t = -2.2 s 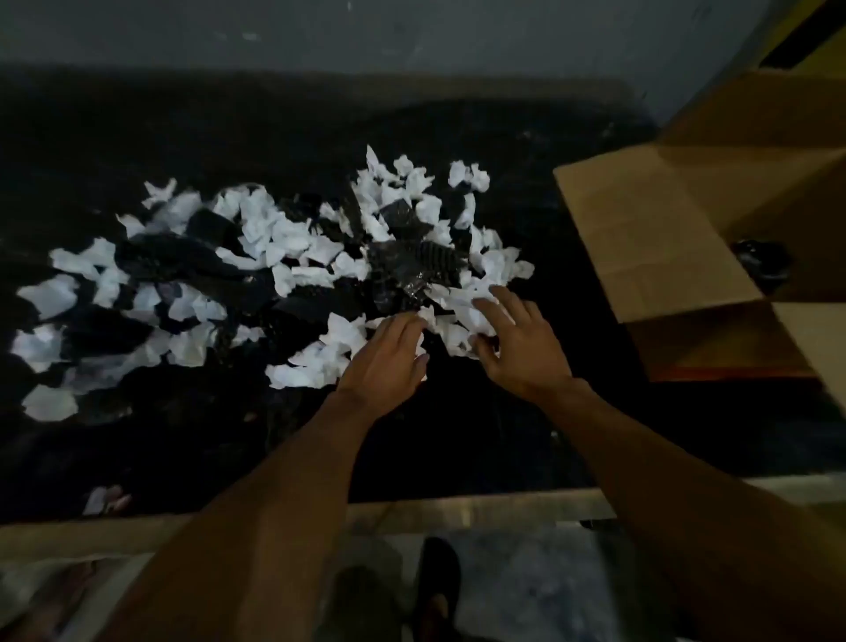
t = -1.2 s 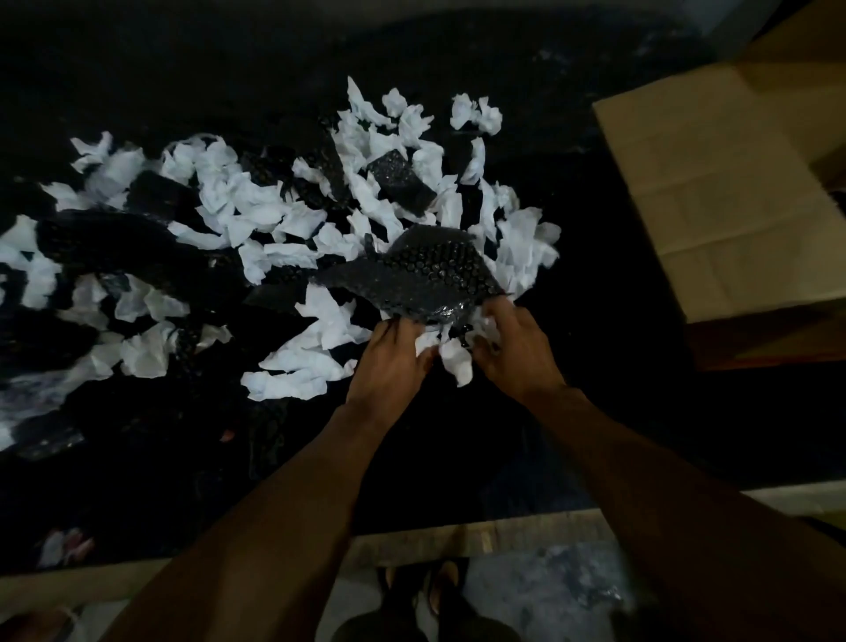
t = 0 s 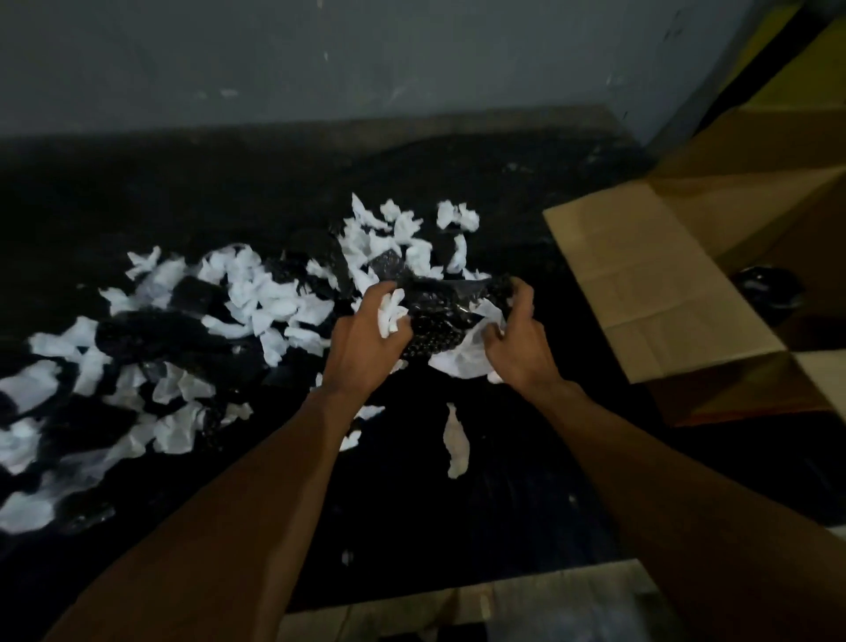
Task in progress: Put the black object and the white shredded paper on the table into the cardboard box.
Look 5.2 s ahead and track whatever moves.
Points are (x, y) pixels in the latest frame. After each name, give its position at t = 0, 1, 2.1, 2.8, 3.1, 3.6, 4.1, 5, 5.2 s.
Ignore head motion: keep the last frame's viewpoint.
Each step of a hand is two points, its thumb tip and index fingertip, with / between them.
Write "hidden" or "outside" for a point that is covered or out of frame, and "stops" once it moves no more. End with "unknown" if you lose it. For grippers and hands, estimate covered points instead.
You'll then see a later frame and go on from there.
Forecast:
black bubble wrap with white paper scraps: (446, 319) (466, 264) outside (764, 305) stops
handful of black wrap and white paper: hidden hidden hidden hidden hidden hidden hidden (409, 360) (421, 376)
left hand: (405, 315)/(395, 281) (447, 274)/(436, 271) outside (801, 252)/(771, 253) (770, 223)/(772, 195) (656, 231)/(648, 210) (411, 425)/(396, 391) (446, 388)/(437, 351) (433, 384)/(426, 371)
right hand: (488, 325)/(506, 277) (490, 192)/(487, 212) outside outside outside outside/(841, 160) (493, 371)/(508, 331) (454, 409)/(471, 374) (487, 408)/(490, 389)

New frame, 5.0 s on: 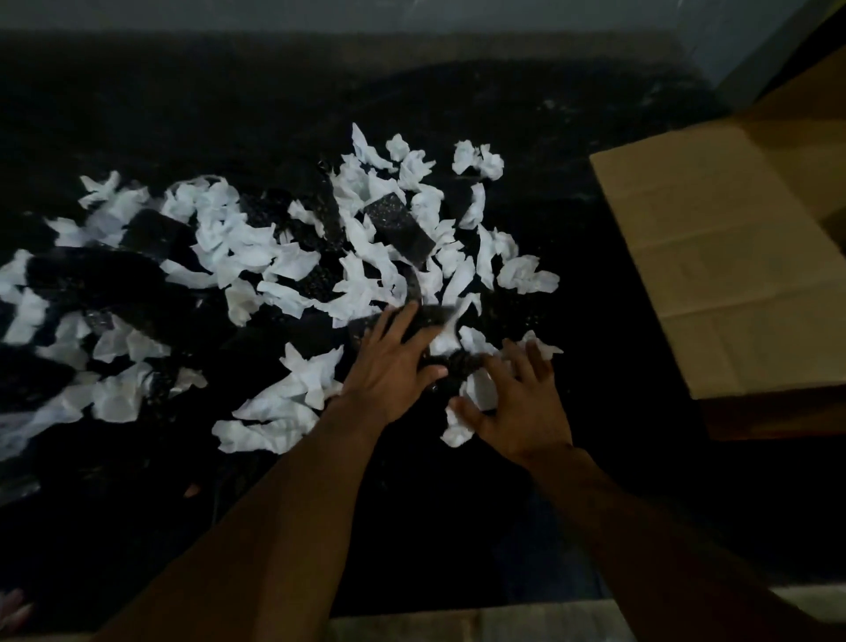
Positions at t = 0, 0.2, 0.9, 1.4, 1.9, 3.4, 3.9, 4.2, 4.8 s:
handful of black wrap and white paper: (403, 331) (416, 352) (364, 296) (357, 311) (379, 327) outside outside outside outside
handful of white shredded paper: (482, 384) (495, 375) (490, 320) (461, 323) (461, 333) outside outside outside outside
left hand: (445, 369)/(438, 322) (430, 362)/(423, 345) (390, 279)/(379, 274) (385, 316)/(369, 314) (407, 335)/(403, 320) (730, 17)/outside outside outside outside
right hand: (453, 396)/(477, 354) (492, 395)/(499, 373) (468, 293)/(490, 314) (443, 334)/(462, 326) (450, 350)/(445, 314) outside outside outside outside

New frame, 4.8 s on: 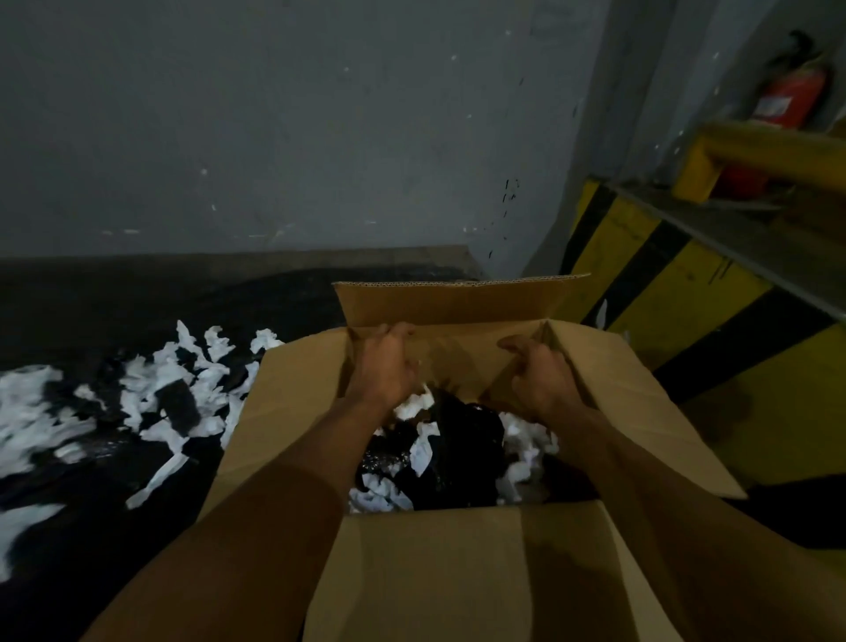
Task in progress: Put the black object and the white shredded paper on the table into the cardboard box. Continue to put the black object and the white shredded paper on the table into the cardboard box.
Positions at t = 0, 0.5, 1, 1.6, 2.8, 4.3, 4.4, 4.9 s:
left hand: (413, 357)/(413, 323) (294, 358)/(286, 336) outside outside outside outside outside outside
right hand: (521, 375)/(502, 340) (365, 344)/(372, 331) outside outside outside outside outside outside

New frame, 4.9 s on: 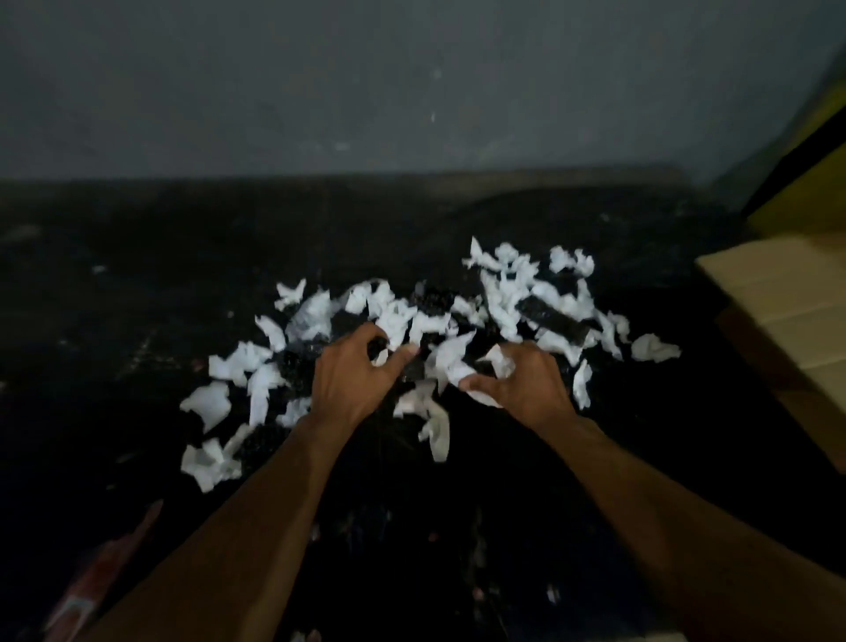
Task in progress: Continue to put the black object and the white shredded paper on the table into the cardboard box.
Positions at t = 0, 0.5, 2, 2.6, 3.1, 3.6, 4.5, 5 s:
bunch of white paper and black wrap pieces: (439, 364) (533, 263) outside outside outside outside outside hidden
left hand: (411, 346)/(389, 348) (508, 258)/(488, 209) outside outside outside outside (747, 469)/(694, 429) (611, 369)/(591, 345)
right hand: (456, 381)/(489, 356) (543, 266)/(580, 202) outside outside outside outside (792, 406)/(769, 372) (638, 344)/(637, 326)

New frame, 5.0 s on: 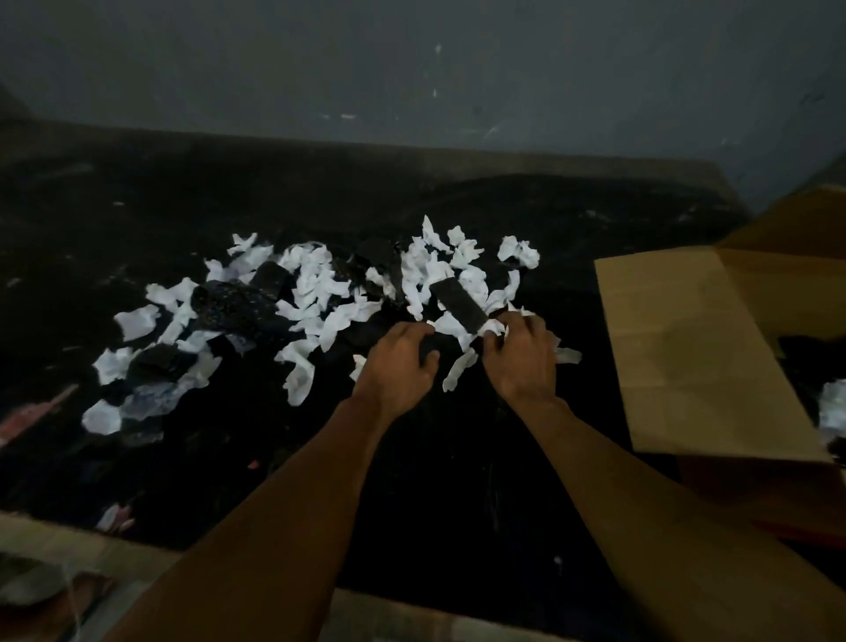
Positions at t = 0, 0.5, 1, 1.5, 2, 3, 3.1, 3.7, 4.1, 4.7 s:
black wrap strip with white paper: (459, 304) (459, 304) (470, 324) (448, 322) (457, 303) (441, 322) (446, 327) (431, 291) (433, 246) (790, 202)
white paper with black bubble wrap strip: hidden (538, 342) (533, 374) (515, 341) (527, 328) (504, 339) (505, 341) (510, 310) (591, 271) outside
left hand: (434, 349)/(431, 323) (488, 379)/(487, 331) (483, 375)/(477, 333) (467, 361)/(454, 338) (474, 300)/(464, 290) (451, 327)/(446, 323) (449, 334)/(452, 322) (461, 282)/(452, 286) (467, 253)/(455, 213) outside
right hand: (490, 332)/(503, 315) (512, 356)/(539, 318) (521, 372)/(531, 366) (497, 340)/(524, 334) (520, 343)/(527, 325) (497, 345)/(501, 344) (480, 346)/(503, 344) (483, 300)/(503, 297) (548, 251)/(592, 238) outside

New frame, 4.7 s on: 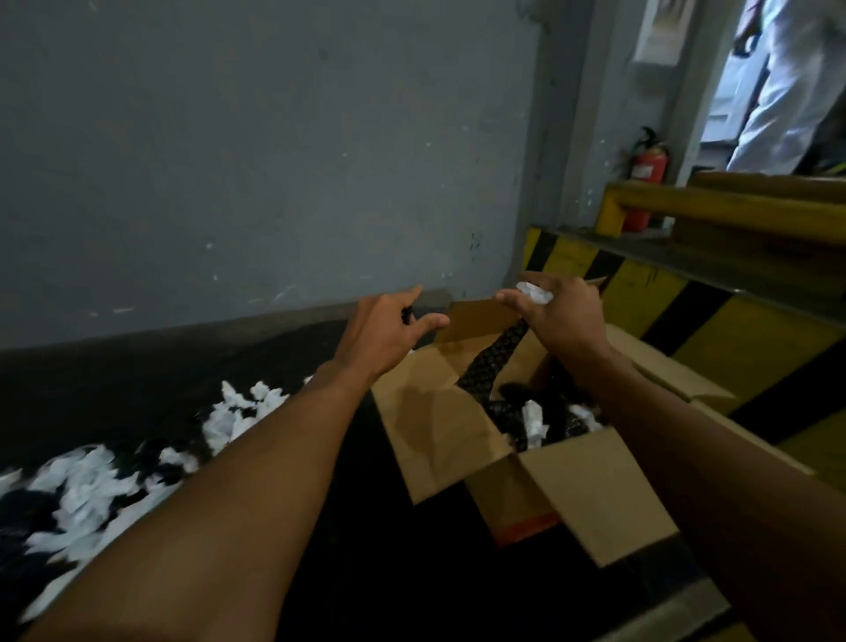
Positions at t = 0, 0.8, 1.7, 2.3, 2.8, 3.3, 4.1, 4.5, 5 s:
black wrap strip with white paper: (408, 316) (500, 371) (491, 401) (491, 401) hidden hidden hidden hidden hidden
white paper with black bubble wrap strip: (529, 302) (576, 343) (586, 391) hidden hidden hidden hidden hidden hidden
left hand: (446, 313)/(415, 278) (517, 348)/(502, 332) (505, 332)/(485, 322) (266, 421)/(228, 411) outside outside outside outside outside
right hand: (495, 292)/(520, 279) (566, 336)/(554, 337) (542, 324)/(537, 317) (330, 383)/(329, 369) outside outside outside outside outside

